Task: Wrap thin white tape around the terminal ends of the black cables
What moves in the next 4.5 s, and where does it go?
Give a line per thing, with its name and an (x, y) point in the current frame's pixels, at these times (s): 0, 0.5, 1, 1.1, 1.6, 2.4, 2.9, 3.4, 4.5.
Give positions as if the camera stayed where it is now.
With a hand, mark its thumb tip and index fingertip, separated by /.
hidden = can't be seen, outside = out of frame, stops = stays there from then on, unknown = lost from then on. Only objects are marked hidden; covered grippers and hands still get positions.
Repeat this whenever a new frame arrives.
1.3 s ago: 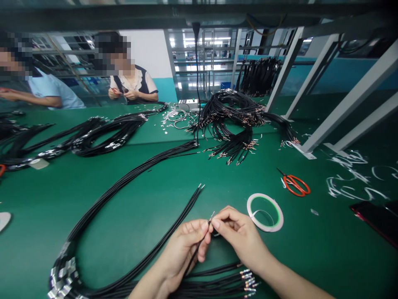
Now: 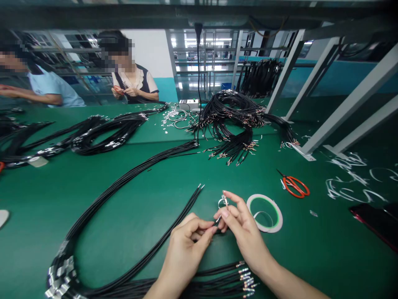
thin white tape strip: (223, 202) (225, 201) (227, 205) (225, 206) (226, 207) (227, 201) (222, 206) (221, 205) (211, 221)
black cable with metal terminal: (215, 223) (213, 222) (214, 263) stops
black cable with metal terminal: hidden hidden (191, 201) (190, 203) (188, 204) (213, 220) (210, 221) (202, 218) (200, 224)
black cable with metal terminal: hidden hidden (194, 200) (193, 201) (191, 201) (202, 215) stops
left hand: (216, 230)/(217, 230) (214, 222)/(212, 226) (210, 230)/(213, 227) (190, 212)/(189, 207) (183, 213)/(184, 215) (210, 223)/(216, 226) (212, 222)/(213, 226) (209, 219)/(208, 217) (218, 225)/(204, 217)
right hand: (224, 210)/(224, 194) (225, 210)/(226, 193) (220, 212)/(222, 196) (218, 214)/(220, 198) (221, 212)/(222, 197) (223, 207)/(227, 193) (213, 219)/(220, 198) (218, 216)/(219, 197) (215, 236)/(207, 203)

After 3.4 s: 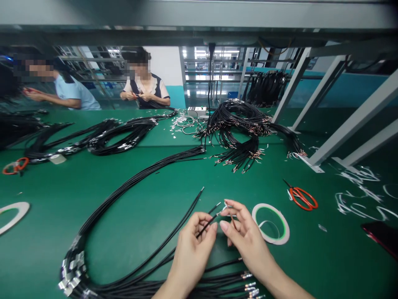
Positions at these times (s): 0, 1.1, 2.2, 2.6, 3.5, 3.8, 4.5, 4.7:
thin white tape strip: (228, 210) (218, 226) (224, 231) (225, 232) (229, 218) (229, 235) (226, 226) (229, 235)
black cable with metal terminal: (209, 222) (207, 228) (207, 227) (209, 227) (214, 226) (212, 217) (217, 221) (215, 220)
left hand: (216, 224)/(215, 222) (225, 230)/(210, 221) (223, 227)/(220, 228) (223, 226)/(222, 227) (218, 228)/(220, 226) (214, 223)/(215, 224) (219, 227)/(221, 219) (218, 226)/(220, 217)
right hand: (225, 221)/(226, 202) (222, 242)/(215, 207) (220, 231)/(215, 218) (220, 231)/(216, 217) (223, 227)/(220, 233) (232, 210)/(229, 206) (230, 216)/(231, 204) (234, 219)/(231, 216)

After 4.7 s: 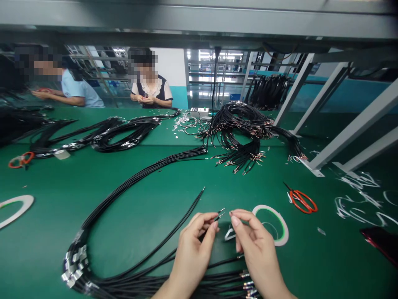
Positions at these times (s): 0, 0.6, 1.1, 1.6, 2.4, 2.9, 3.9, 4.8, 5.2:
thin white tape strip: (228, 234) (222, 248) (221, 249) (218, 245) (216, 244) (220, 247) (224, 249) stops
left hand: (218, 226)/(220, 216) (217, 226)/(218, 218) (218, 229)/(223, 223) (218, 226)/(222, 218) (222, 220)/(219, 223) (218, 217)/(215, 216) (221, 220)/(217, 224) (219, 221)/(218, 233) (219, 220)/(219, 222)
right hand: (234, 218)/(231, 216) (225, 222)/(222, 229) (226, 221)/(223, 231) (226, 225)/(220, 226) (222, 226)/(216, 224) (222, 225)/(217, 226) (222, 225)/(219, 228) (222, 223)/(217, 226) (221, 222)/(220, 229)

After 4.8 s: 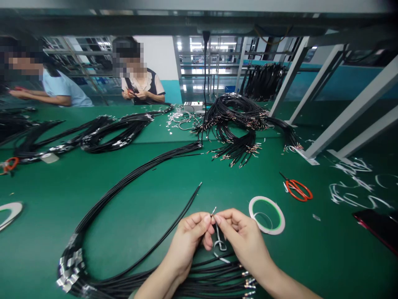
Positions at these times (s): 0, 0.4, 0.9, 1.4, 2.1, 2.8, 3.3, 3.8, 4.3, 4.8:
left hand: (215, 215)/(215, 227) (216, 215)/(216, 216) (217, 215)/(216, 219) (217, 218)/(215, 210) (215, 218)/(213, 217) (217, 217)/(213, 218) (216, 217)/(216, 225) (215, 218)/(211, 217) (216, 217)/(214, 222) (215, 219)/(215, 230)
right hand: (218, 217)/(213, 221) (218, 216)/(217, 223) (221, 226)/(218, 227) (221, 223)/(219, 227) (220, 221)/(218, 227) (220, 221)/(219, 228) (219, 218)/(215, 221) (218, 217)/(218, 224) (218, 219)/(216, 224) (217, 219)/(213, 223)

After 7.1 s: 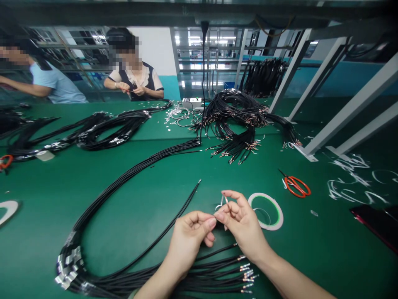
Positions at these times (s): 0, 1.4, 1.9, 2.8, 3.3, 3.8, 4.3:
thin white tape strip: (223, 201) (235, 193) (219, 194) (209, 188) (210, 190) (218, 184) (214, 182)
black cable with metal terminal: (214, 217) (221, 250) (221, 250) hidden hidden hidden hidden
black cable with metal terminal: hidden (218, 213) (206, 203) (202, 191) (203, 193) (209, 193) (204, 194)
bunch of black cables with taped ends: (206, 277) (206, 277) (206, 277) (209, 227) (208, 227) (209, 237) (211, 244)
left hand: (218, 219)/(215, 224) (213, 218)/(214, 218) (205, 207)/(206, 213) (212, 190)/(209, 185) (211, 191)/(212, 189) (211, 197)/(212, 206) (212, 197)/(209, 207)
right hand: (218, 211)/(223, 194) (229, 201)/(236, 185) (217, 202)/(224, 182) (214, 183)/(207, 183) (209, 187)/(204, 184) (226, 170)/(223, 170) (216, 181)/(217, 188)

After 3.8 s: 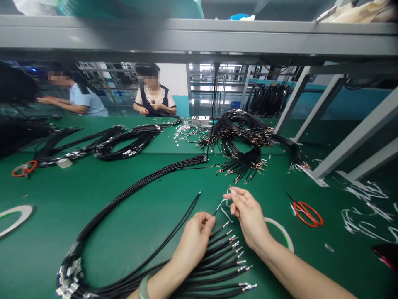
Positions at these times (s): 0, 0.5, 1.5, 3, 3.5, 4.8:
thin white tape strip: (225, 204) (221, 201) (220, 247) (223, 225) (225, 229) (220, 254)
black cable with metal terminal: (215, 213) (210, 213) (215, 221) (216, 223) (210, 228) (207, 225)
bunch of black cables with taped ends: (215, 264) (216, 272) (220, 288) stops
left hand: (217, 218)/(217, 228) (218, 218)/(214, 228) (215, 224)/(218, 226) (216, 226)/(220, 217) (222, 229)/(218, 226) (221, 225)/(210, 225)
right hand: (233, 190)/(231, 190) (224, 201)/(223, 208) (222, 223)/(223, 227) (221, 224)/(230, 208) (219, 230)/(226, 207) (222, 230)/(214, 225)

